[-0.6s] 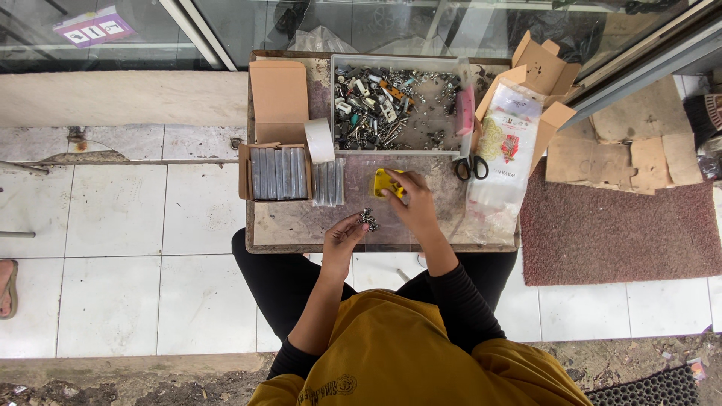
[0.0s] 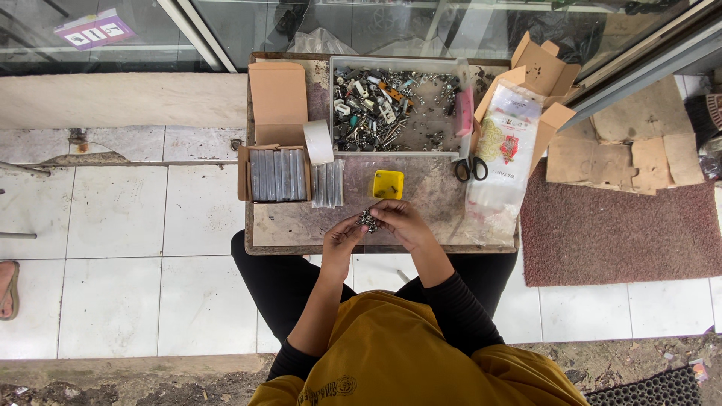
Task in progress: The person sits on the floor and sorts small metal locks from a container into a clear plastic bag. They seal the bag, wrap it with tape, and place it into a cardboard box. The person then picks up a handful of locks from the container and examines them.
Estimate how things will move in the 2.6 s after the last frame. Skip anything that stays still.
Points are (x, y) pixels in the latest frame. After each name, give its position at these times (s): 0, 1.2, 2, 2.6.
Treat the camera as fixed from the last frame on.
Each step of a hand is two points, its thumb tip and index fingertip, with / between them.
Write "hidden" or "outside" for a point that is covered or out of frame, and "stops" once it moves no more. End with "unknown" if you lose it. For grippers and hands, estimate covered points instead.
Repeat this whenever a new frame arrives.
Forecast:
right hand: (371, 211)/(370, 210) (372, 218)/(369, 216) (375, 208)/(376, 216) (433, 173)/(407, 157)

